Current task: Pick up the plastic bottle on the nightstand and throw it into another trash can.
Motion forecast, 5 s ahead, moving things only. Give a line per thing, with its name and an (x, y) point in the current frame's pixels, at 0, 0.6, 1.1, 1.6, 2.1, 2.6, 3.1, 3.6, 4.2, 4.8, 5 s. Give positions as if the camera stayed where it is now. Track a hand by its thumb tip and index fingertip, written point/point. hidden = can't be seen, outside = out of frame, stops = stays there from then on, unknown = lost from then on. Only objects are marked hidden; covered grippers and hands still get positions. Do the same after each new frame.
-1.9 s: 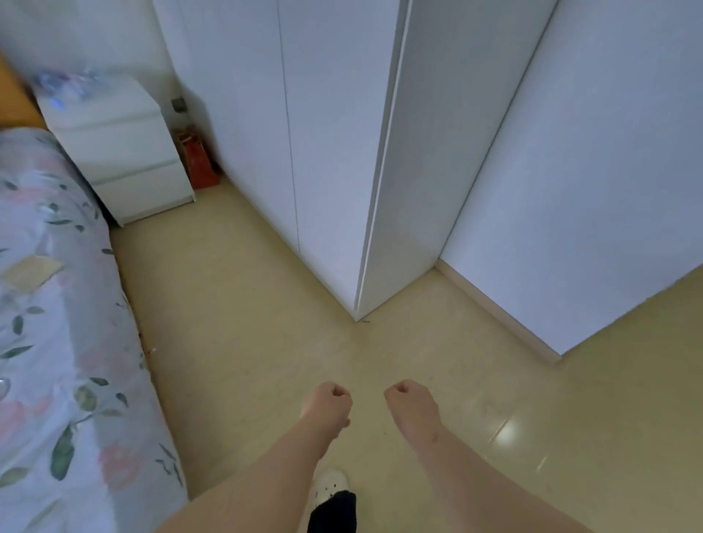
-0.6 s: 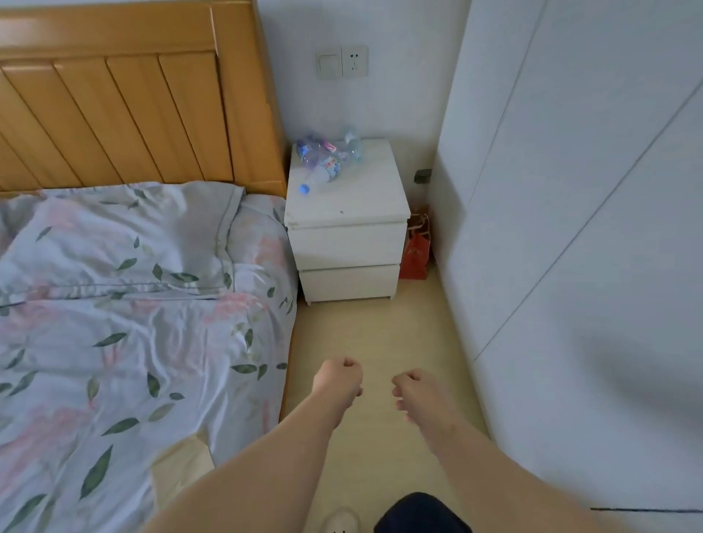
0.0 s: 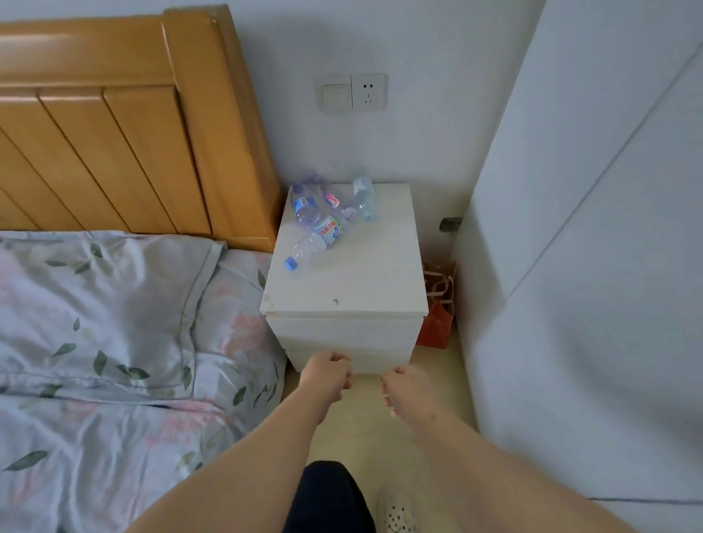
clear bottle with blue mountain label and red characters: (322, 236) (322, 236) (322, 236) (321, 241) (318, 243) (281, 267) outside hidden hidden hidden hidden
clear bottle with pale blue and white label: (364, 197) (364, 197) (364, 197) (365, 194) (364, 233) (327, 242) (13, 331) hidden hidden hidden hidden
left hand: (340, 364)/(351, 361) (292, 249)/(300, 247) (305, 259)/(290, 251) (308, 270)/(299, 266) (314, 278)/(305, 278) (316, 296)/(312, 295) (40, 454)/(30, 473) unknown
right hand: (385, 380)/(380, 384) (347, 263)/(343, 261) (363, 232)/(359, 231) (357, 218)/(371, 220) (356, 273)/(359, 269) (341, 286)/(344, 283) (61, 434)/(77, 432) unknown

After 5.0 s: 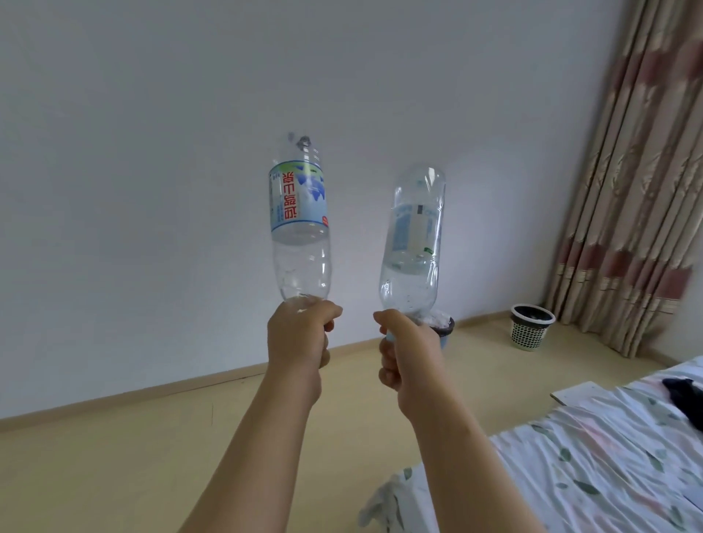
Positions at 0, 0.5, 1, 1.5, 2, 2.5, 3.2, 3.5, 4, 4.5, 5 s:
clear bottle with blue mountain label and red characters: (300, 220) (304, 208) (319, 204) (354, 209) (408, 207) (460, 217) (512, 228) (521, 235) (528, 259) (528, 288) (525, 309)
clear bottle with pale blue and white label: (413, 241) (361, 219) (358, 213) (381, 217) (426, 212) (474, 225) (524, 235) (535, 239) (540, 261) (539, 289) (535, 306)
left hand: (333, 310)/(329, 312) (321, 257)/(320, 258) (330, 238)/(329, 237) (360, 235)/(358, 233) (411, 229)/(410, 228) (460, 236)/(458, 235) (509, 244)/(506, 241) (520, 248)/(517, 246) (524, 265)/(523, 262) (527, 289)/(527, 288) (527, 309)/(523, 310)
right hand: (374, 321)/(384, 331) (340, 262)/(344, 266) (345, 241)/(348, 243) (368, 238)/(369, 238) (413, 229)/(414, 231) (461, 239)/(462, 239) (510, 245)/(511, 246) (523, 248)/(524, 248) (530, 266)/(530, 266) (531, 292)/(532, 293) (529, 309)/(533, 307)

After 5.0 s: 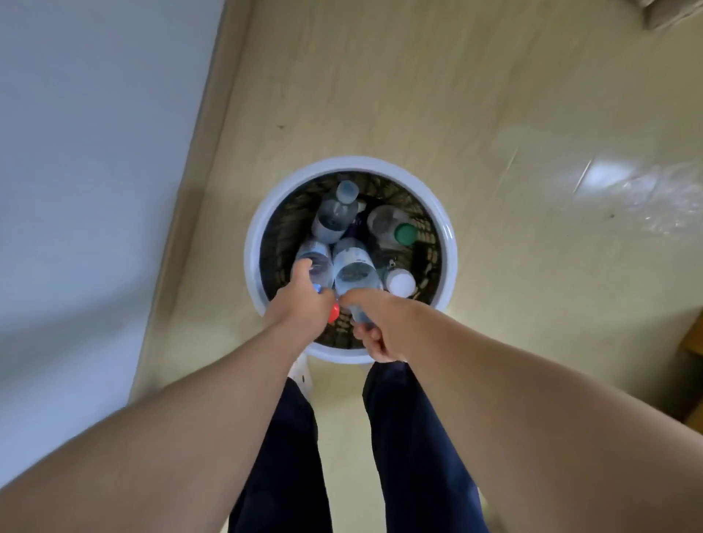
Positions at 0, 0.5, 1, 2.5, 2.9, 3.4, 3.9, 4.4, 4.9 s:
clear bottle with blue mountain label and red characters: (314, 265) (324, 260) (299, 299) hidden hidden hidden hidden hidden hidden
clear bottle with pale blue and white label: (355, 269) (353, 260) (343, 287) hidden hidden hidden hidden hidden hidden
left hand: (325, 285)/(308, 255) (327, 270)/(317, 243) (286, 294)/(252, 269) unknown
right hand: (338, 308)/(358, 321) (333, 276)/(340, 294) (358, 310)/(360, 325) unknown

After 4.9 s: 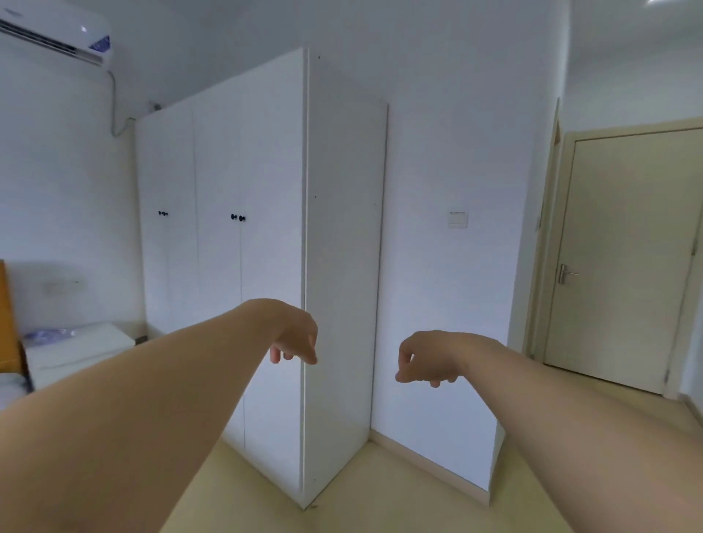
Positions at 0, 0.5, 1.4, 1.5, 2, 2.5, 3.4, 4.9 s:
clear bottle with blue label and purple cap: (40, 336) (40, 336) (40, 336) (40, 336) (40, 336) (40, 336) (43, 333) (22, 341)
slim clear Ganten bottle with red lettering: (60, 333) (60, 333) (60, 333) (60, 333) (60, 333) (60, 333) (60, 333) (40, 330)
left hand: (319, 354)/(312, 351) (225, 312)/(219, 317) (86, 312)/(80, 317) (78, 311)/(71, 317) (63, 315)/(59, 320) (60, 314)/(57, 319) (44, 328)/(30, 335) (32, 334)/(15, 340)
right hand: (399, 371)/(410, 376) (250, 307)/(256, 312) (125, 311)/(131, 315) (112, 310)/(119, 315) (103, 316)/(103, 317) (92, 313)/(93, 310) (73, 323)/(78, 322) (43, 331)/(47, 334)

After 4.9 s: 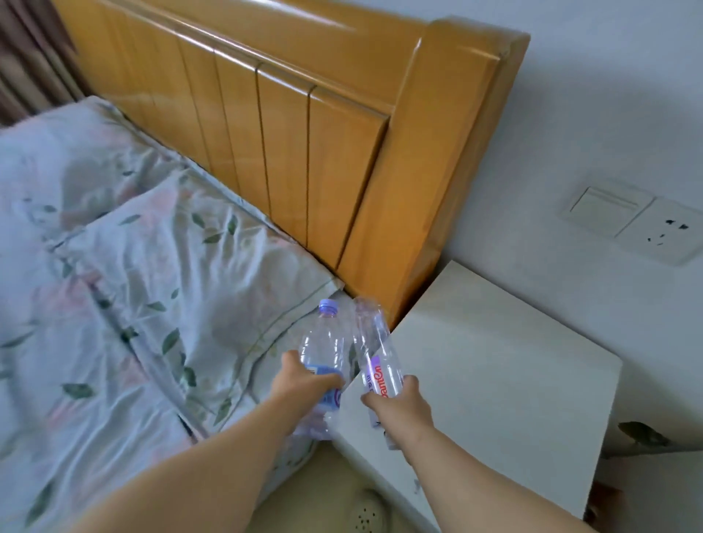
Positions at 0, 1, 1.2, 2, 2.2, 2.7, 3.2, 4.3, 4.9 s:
clear bottle with blue label and purple cap: (322, 370) outside outside hidden hidden hidden hidden hidden hidden
slim clear Ganten bottle with red lettering: (379, 368) outside outside hidden hidden hidden hidden hidden hidden
left hand: (344, 377)/(309, 363) outside unknown
right hand: (364, 393)/(387, 385) outside unknown

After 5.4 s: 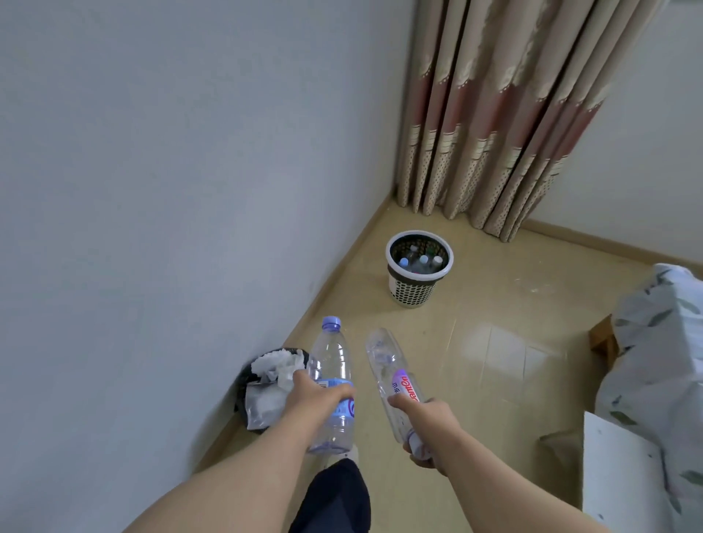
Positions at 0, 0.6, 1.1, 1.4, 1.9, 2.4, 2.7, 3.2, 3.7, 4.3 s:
clear bottle with blue label and purple cap: (331, 386) (403, 246) (438, 211) (424, 189) (413, 197) (415, 223) (409, 223) (413, 246) (408, 232) (410, 242)
slim clear Ganten bottle with red lettering: (398, 388) (450, 253) (476, 206) (464, 184) (445, 202) (441, 230) (434, 238) (433, 242) (425, 230) (431, 222)
left hand: (351, 387)/(318, 378) (421, 244)/(398, 242) (454, 198)/(427, 209) (436, 177)/(415, 187) (423, 193)/(402, 197) (427, 219)/(411, 226) (421, 224)/(403, 224) (418, 249)/(407, 242) (420, 228)/(419, 232) (425, 244)/(411, 246)
right hand: (391, 401)/(407, 414) (444, 258)/(454, 269) (475, 211)/(484, 218) (462, 188)/(470, 194) (444, 200)/(451, 211) (440, 227)/(449, 235) (435, 234)/(443, 242) (427, 238)/(437, 245) (426, 228)/(427, 230) (439, 219)/(439, 218)

